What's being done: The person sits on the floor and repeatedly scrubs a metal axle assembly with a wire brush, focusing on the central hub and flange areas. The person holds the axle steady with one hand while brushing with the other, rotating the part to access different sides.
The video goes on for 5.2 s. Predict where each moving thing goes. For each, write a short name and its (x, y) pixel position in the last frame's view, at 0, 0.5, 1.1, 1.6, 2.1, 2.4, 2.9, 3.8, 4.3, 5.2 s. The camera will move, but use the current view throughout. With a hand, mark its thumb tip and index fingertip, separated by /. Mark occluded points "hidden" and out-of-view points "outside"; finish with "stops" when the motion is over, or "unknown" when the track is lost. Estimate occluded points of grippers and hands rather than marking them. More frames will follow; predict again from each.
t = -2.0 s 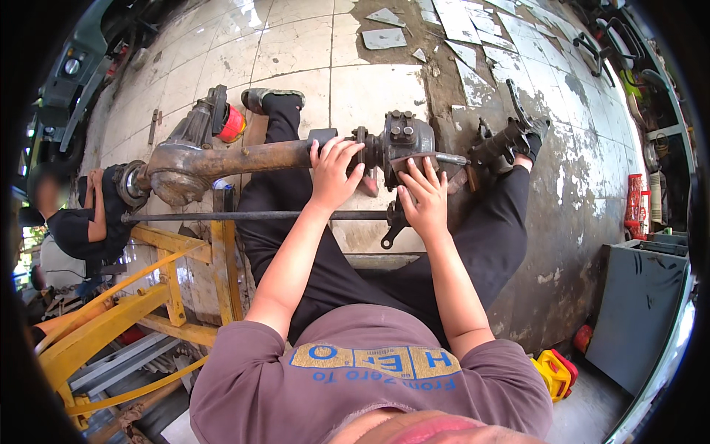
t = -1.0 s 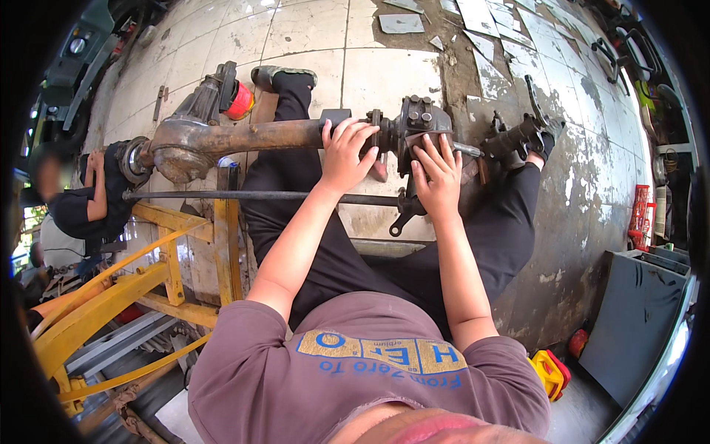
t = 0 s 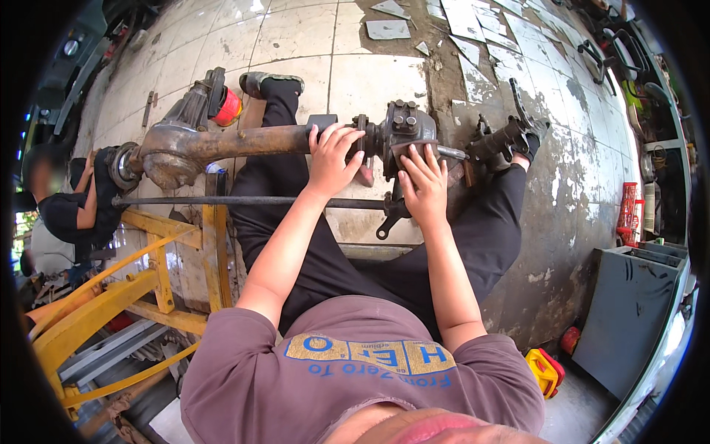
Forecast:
folded brown sandpaper: (415, 151) (414, 145) (413, 144) (415, 149) (417, 157) (417, 158) (416, 152) (415, 153) (445, 136) (442, 127)
right hand: (401, 173)/(403, 158) (402, 169)/(402, 155) (401, 168)/(404, 153) (403, 171)/(405, 155) (405, 175)/(406, 161) (406, 171)/(407, 158) (400, 175)/(404, 160) (424, 165)/(420, 157) (441, 155)/(439, 147) (441, 151)/(439, 138)

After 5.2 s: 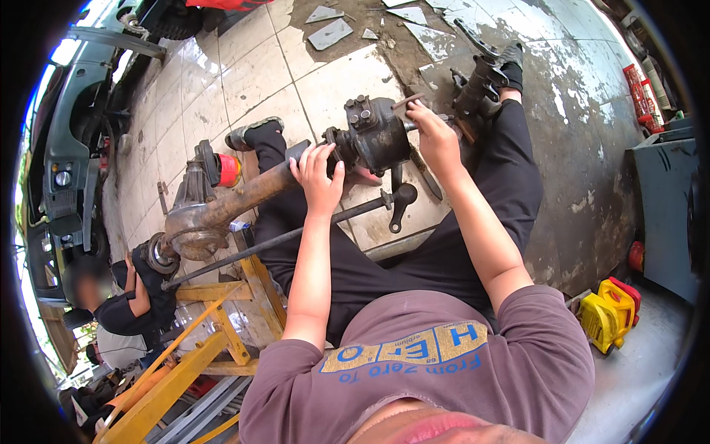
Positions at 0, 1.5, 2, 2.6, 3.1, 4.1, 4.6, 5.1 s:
folded brown sandpaper: (406, 102) (393, 123) (387, 126) (392, 124) (394, 121) (398, 125) (393, 115) (399, 128)
right hand: (417, 125)/(408, 114) (406, 138)/(395, 127) (397, 148)/(387, 138) (399, 152)/(392, 129) (397, 149)/(392, 129) (399, 150)/(393, 131) (396, 146)/(392, 124) (399, 151)/(393, 132)

